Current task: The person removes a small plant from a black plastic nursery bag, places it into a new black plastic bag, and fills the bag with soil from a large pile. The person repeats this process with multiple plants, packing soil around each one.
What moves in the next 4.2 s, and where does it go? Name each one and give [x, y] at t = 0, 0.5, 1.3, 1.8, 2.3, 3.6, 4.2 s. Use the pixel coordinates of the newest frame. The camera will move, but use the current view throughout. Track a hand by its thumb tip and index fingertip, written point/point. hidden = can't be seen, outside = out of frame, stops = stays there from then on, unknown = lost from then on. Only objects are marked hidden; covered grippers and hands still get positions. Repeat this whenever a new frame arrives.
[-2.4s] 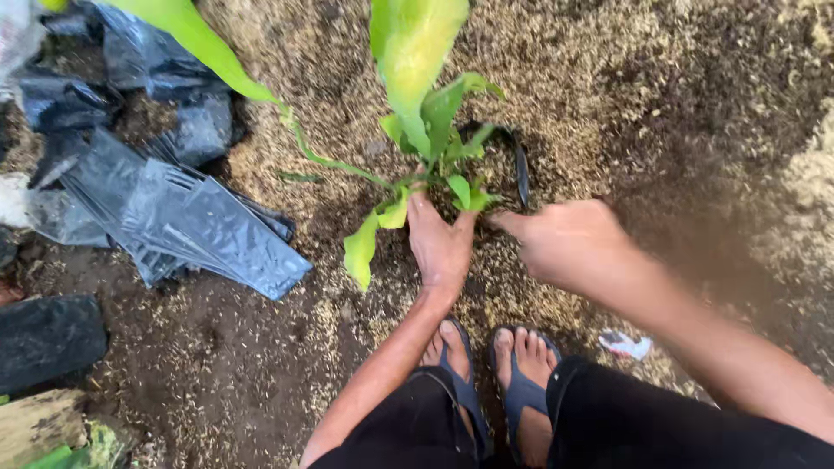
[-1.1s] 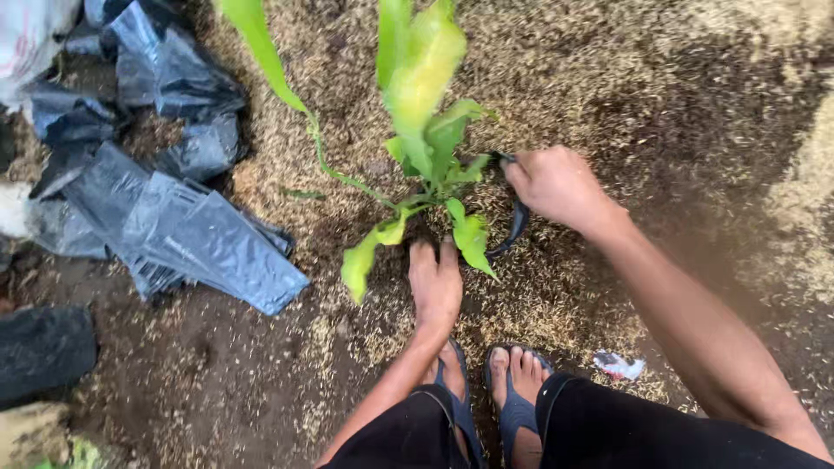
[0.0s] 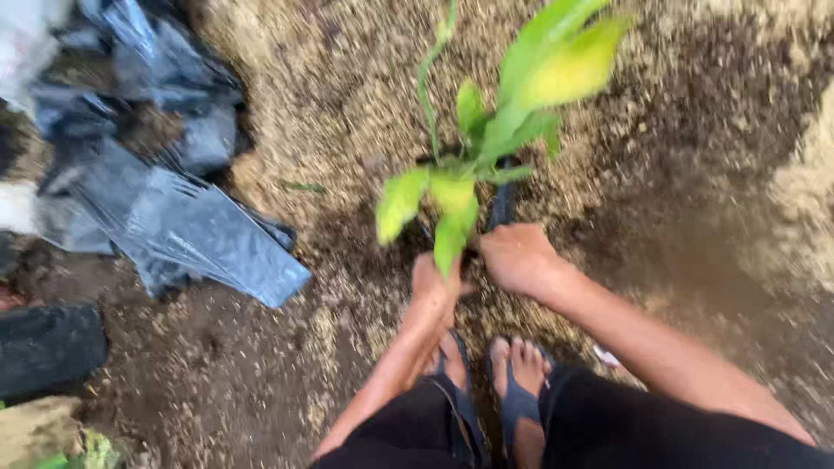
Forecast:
green leafy plant: [467, 159] [470, 160] [463, 172] [470, 167] [437, 234] [436, 218] [427, 197]
black plastic nursery bag: [463, 215] [463, 219] [472, 208] [477, 196] stops
left hand: [463, 249]/[467, 270] [448, 244]/[455, 263] [416, 206]/[416, 187] [488, 249]/[459, 137] [453, 224]/[454, 229] [441, 217]/[449, 193] [460, 210]/[459, 185]
right hand: [491, 258]/[475, 246] [510, 233]/[499, 203] [519, 194]/[514, 195] [472, 120]/[482, 86] [540, 77]/[549, 78] [519, 177]/[518, 158] [527, 128]/[495, 133]

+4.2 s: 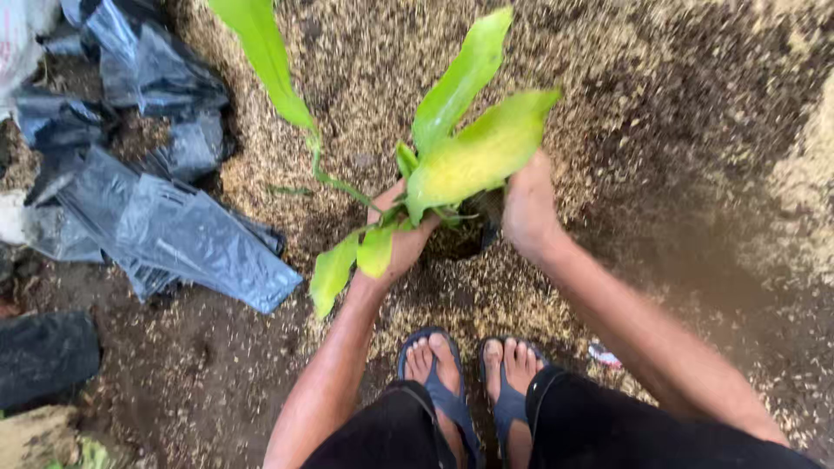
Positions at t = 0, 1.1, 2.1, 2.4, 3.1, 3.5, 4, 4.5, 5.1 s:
green leafy plant: [410, 195] [416, 177] [414, 177] [419, 165] [419, 170] [419, 151] [425, 172] [433, 168] [461, 145]
black plastic nursery bag: [453, 219] [455, 216] [453, 205] [453, 205] [453, 205] [453, 205] [453, 205] [458, 213] [460, 197]
left hand: [446, 208]/[444, 181] [445, 202]/[440, 185] [436, 195]/[426, 167] [446, 184]/[426, 163] [443, 188]/[423, 166] [450, 193]/[422, 179] [422, 242]/[389, 230] [395, 230]/[393, 227] [384, 164]/[402, 167]
right hand: [509, 121]/[476, 126] [497, 204]/[525, 199] [504, 197]/[523, 169] [587, 127]/[562, 147] [464, 233]/[472, 221] [486, 214]/[490, 192] [486, 156]/[485, 133] [502, 186]/[511, 202] [531, 147]/[536, 157]

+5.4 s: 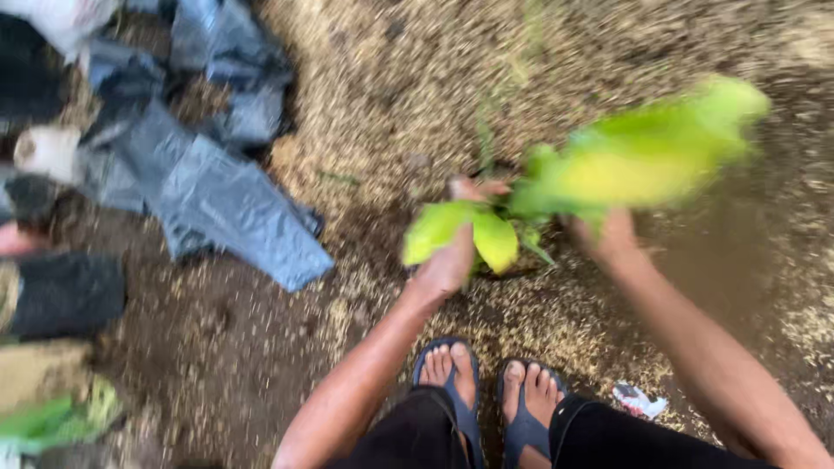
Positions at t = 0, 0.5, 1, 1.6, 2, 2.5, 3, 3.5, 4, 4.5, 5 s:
green leafy plant: [528, 195] [535, 273] [533, 278] [515, 230] [515, 230] [541, 215] [529, 196] [515, 207] [510, 214] [492, 216] [515, 208]
black plastic nursery bag: [515, 228] [515, 228] [515, 228] [515, 228] [485, 207] [505, 215] [508, 220] [513, 242] stops
left hand: [457, 183]/[504, 193] [493, 257]/[520, 242] [493, 261]/[517, 246] [433, 199]/[445, 188] [462, 210]/[442, 195] [456, 229]/[443, 242] [471, 254]/[437, 235] [535, 262]/[532, 207] [518, 243]/[524, 209] [516, 240]/[512, 215] [477, 214]/[444, 160]
right hand: [555, 185]/[556, 183] [565, 197]/[592, 208] [507, 194]/[506, 177] [504, 202]/[488, 170] [546, 259]/[545, 242] [561, 230]/[559, 225] [584, 193]/[584, 201] [562, 225]/[576, 212] [559, 168]/[552, 154] [549, 248]/[548, 218] [586, 253]/[599, 243]

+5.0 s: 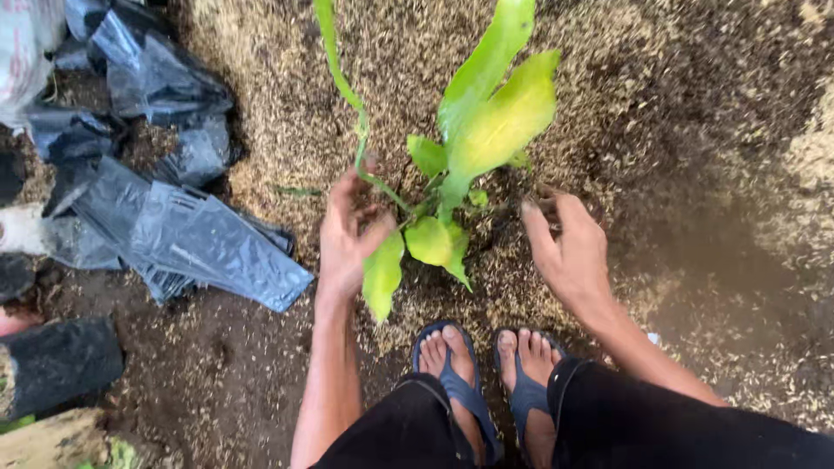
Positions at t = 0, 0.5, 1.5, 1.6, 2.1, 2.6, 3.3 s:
green leafy plant: [440, 189] [448, 173] [450, 169] [447, 168] [438, 152] [458, 145] [517, 148]
black plastic nursery bag: [456, 221] [449, 206] [466, 216] [465, 214] [458, 207] [457, 207] [528, 202]
left hand: [401, 206]/[361, 160] [388, 214]/[389, 217] [452, 206]/[439, 192] [451, 206]/[437, 192] [459, 204]/[433, 183] [413, 214]/[404, 235] [436, 252]/[426, 251]
right hand: [528, 213]/[542, 199] [511, 182]/[525, 195] [525, 189]/[523, 174] [509, 199]/[510, 180] [481, 220]/[483, 213] [513, 180]/[536, 172] [533, 195]/[539, 182]

